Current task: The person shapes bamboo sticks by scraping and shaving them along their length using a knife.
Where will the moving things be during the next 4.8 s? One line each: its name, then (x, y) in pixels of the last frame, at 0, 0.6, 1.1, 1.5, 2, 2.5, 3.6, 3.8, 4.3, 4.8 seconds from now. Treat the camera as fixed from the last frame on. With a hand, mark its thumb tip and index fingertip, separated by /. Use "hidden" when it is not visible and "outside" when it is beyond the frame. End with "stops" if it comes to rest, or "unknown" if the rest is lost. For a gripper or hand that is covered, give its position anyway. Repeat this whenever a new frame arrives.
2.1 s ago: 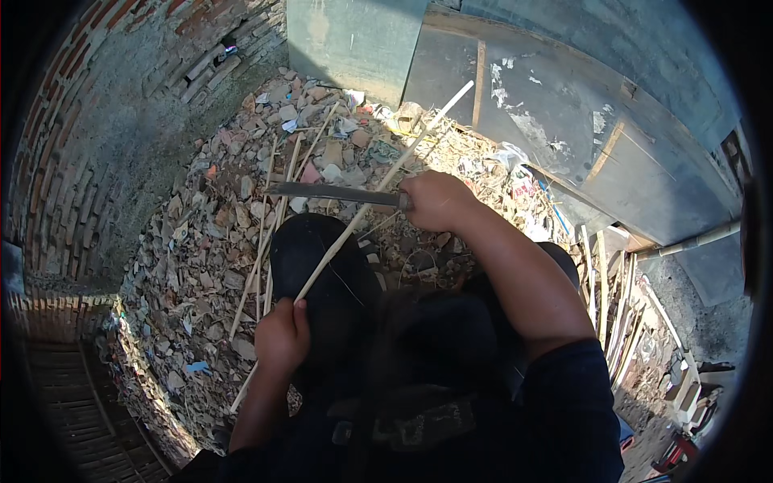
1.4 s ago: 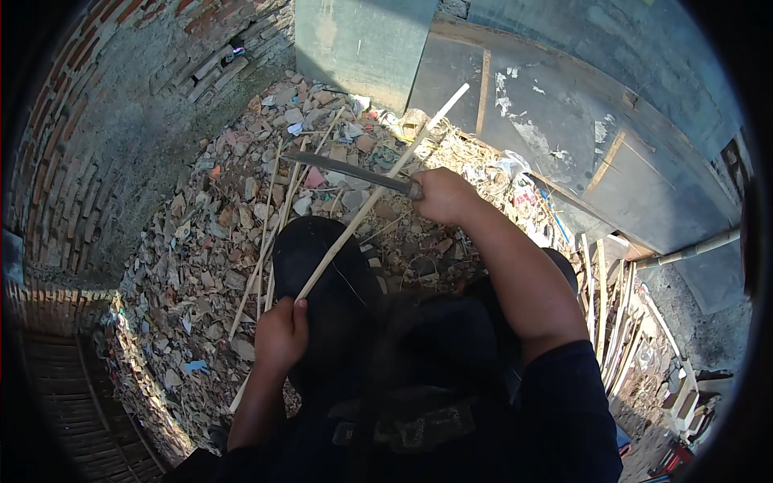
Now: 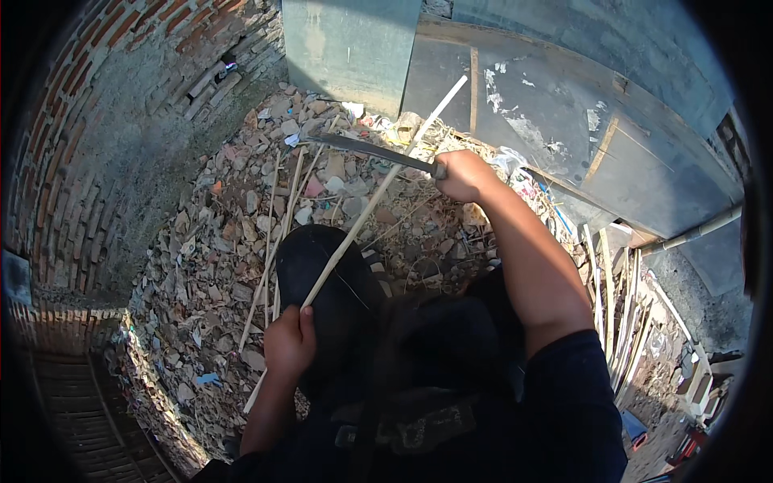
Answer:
long machete knife: (380, 152) (362, 176) (347, 199) (363, 166) (359, 171) (377, 152) (448, 76) (402, 94) (362, 162) (332, 218)
long thin bamboo stick: (350, 237) (340, 244) (337, 247) (336, 243) (339, 247) (340, 243) (338, 228) (354, 220) (361, 236) (362, 200)
left hand: (306, 308)/(300, 324) (288, 326)/(284, 338) (289, 340)/(288, 349) (288, 337)/(286, 347) (284, 333)/(281, 344) (284, 332)/(282, 342) (283, 332)/(284, 343) (288, 331)/(289, 343) (268, 375)/(256, 368) (300, 337)/(299, 345)
right hand: (441, 188)/(437, 180) (435, 192)/(431, 179) (424, 205)/(417, 189) (436, 191)/(429, 178) (429, 192)/(427, 180) (443, 186)/(438, 175) (470, 143)/(480, 128) (444, 155)/(453, 134) (431, 192)/(422, 172) (414, 217)/(407, 201)

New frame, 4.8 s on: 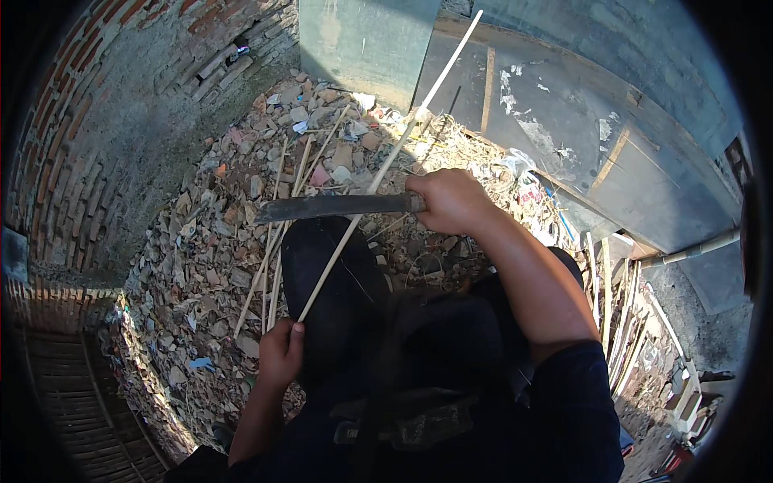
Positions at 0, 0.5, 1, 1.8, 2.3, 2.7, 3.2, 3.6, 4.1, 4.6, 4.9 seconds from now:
long machete knife: (342, 205) (337, 226) (353, 185) (360, 176) (349, 173) (362, 164) (347, 184) (377, 149) (361, 174) (354, 193) (432, 104)
left hand: (300, 325)/(298, 334) (303, 319)/(297, 328) (305, 317)/(299, 325) (302, 312)/(298, 322) (302, 313)/(297, 322) (303, 312)/(297, 321) (301, 312)/(297, 322) (286, 330)/(284, 340) (288, 334)/(286, 342) (279, 338)/(277, 344) (271, 343)/(268, 349)
right hand: (425, 210)/(419, 194) (415, 225)/(411, 214) (424, 212)/(419, 199) (424, 203)/(422, 193) (420, 207)/(416, 191) (434, 196)/(432, 186) (430, 195)/(425, 184) (448, 182)/(443, 168) (444, 188)/(439, 175) (446, 190)/(436, 174) (474, 161)/(473, 143)

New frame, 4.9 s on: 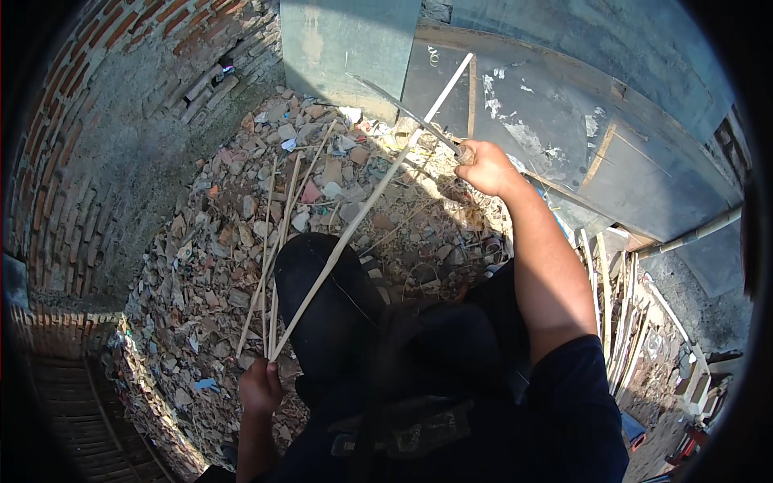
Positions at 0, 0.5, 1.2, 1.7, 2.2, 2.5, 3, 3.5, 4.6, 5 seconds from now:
long machete knife: (413, 116) (400, 119) (331, 202) (327, 234) (340, 215) (320, 242) (355, 192) (361, 172) (370, 160) (441, 103)
long thin bamboo stick: (365, 210) (366, 204) (357, 197) (363, 205) (363, 206) (367, 207) (357, 203) (359, 205) (369, 207) (378, 211)
left hand: (271, 363)/(270, 369) (275, 360)/(273, 365) (288, 353)/(284, 359) (289, 347)/(285, 353) (295, 341)/(291, 346) (296, 340)/(291, 345) (296, 338)/(291, 343) (294, 340)/(290, 346) (293, 339)/(287, 344) (292, 336)/(285, 342)
right hand: (458, 170)/(457, 152) (453, 172)/(451, 159) (416, 218)/(411, 204) (409, 231)/(403, 219) (413, 222)/(407, 208) (406, 231)/(399, 217) (424, 209)/(421, 199) (427, 201)/(424, 192) (437, 192)/(432, 181) (466, 164)/(468, 149)

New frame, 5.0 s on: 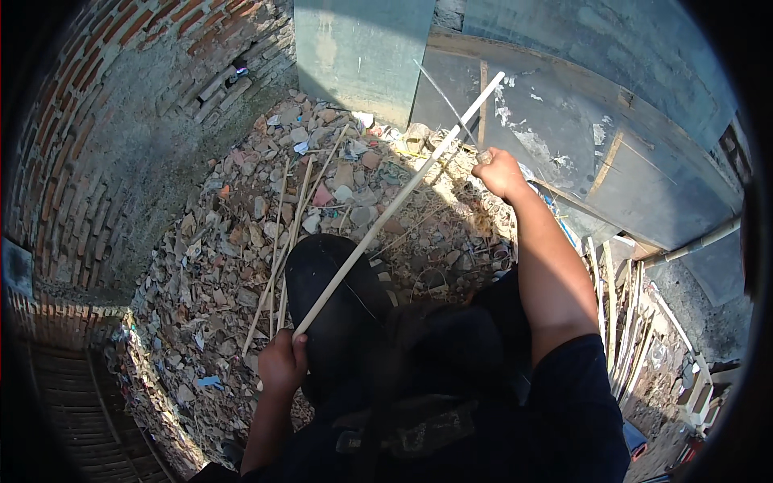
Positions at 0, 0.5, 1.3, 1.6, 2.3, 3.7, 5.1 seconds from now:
long machete knife: (453, 109) (449, 66) (406, 68) (416, 71) (402, 92) (342, 211) (364, 181)
long thin bamboo stick: (389, 214) (362, 165) (289, 25) outside (214, 51) (353, 229) (346, 257)
left hand: (300, 335)/(292, 340) (282, 326)/(285, 336) (304, 151)/(313, 146) (383, 152)/(391, 145) (238, 156)/(174, 143) (301, 318)/(300, 327) (309, 316)/(300, 322)
right hand: (476, 169)/(478, 154) (449, 146)/(462, 135) (417, 158)/(431, 156) (417, 166)/(422, 157) (440, 180)/(446, 167) (419, 223)/(416, 205) (423, 219)/(421, 209)

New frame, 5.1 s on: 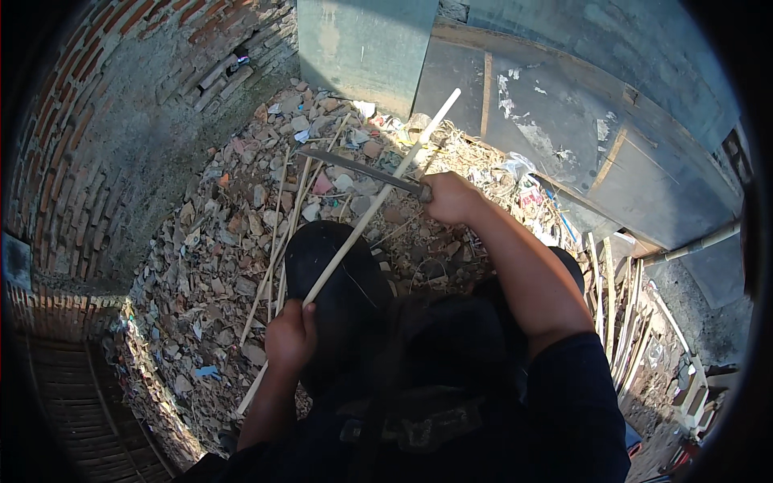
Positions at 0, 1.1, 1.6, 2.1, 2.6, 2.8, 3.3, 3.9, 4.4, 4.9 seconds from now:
long machete knife: (366, 170) (361, 188) (370, 165) (384, 153) (417, 125) (358, 207) (345, 217) (381, 158) (398, 140) (403, 147)
long thin bamboo stick: (347, 246) (346, 242) (345, 240) (350, 239) (356, 240) (361, 236) (354, 237) (347, 235) (344, 230) (347, 241)
right hand: (425, 209)/(423, 200) (427, 210)/(421, 201) (437, 197)/(429, 184) (443, 191)/(442, 180) (467, 173)/(463, 163) (441, 204)/(434, 192) (426, 214)/(423, 202) (435, 201)/(429, 188) (442, 188)/(440, 179) (456, 184)/(452, 176)

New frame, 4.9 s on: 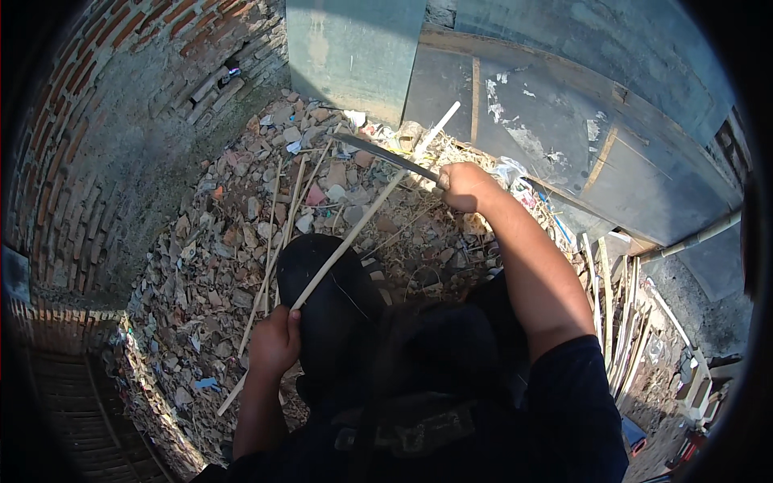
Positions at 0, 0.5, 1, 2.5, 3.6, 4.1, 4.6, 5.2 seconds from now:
long machete knife: (391, 157) (358, 168) (358, 183) (386, 152) (414, 111) (401, 139) (424, 121) (368, 168)
left hand: (295, 311)/(289, 321) (295, 312)/(290, 322) (295, 313)/(288, 323) (289, 332)/(284, 338) (270, 344)/(270, 353) (288, 336)/(282, 339) stops
right hand: (446, 192)/(441, 184) (430, 204)/(426, 195) (440, 197)/(432, 187) (453, 191)/(444, 182) (469, 167)/(468, 146) (459, 183)/(452, 170) (467, 171)/(464, 151) (444, 193)/(436, 183)

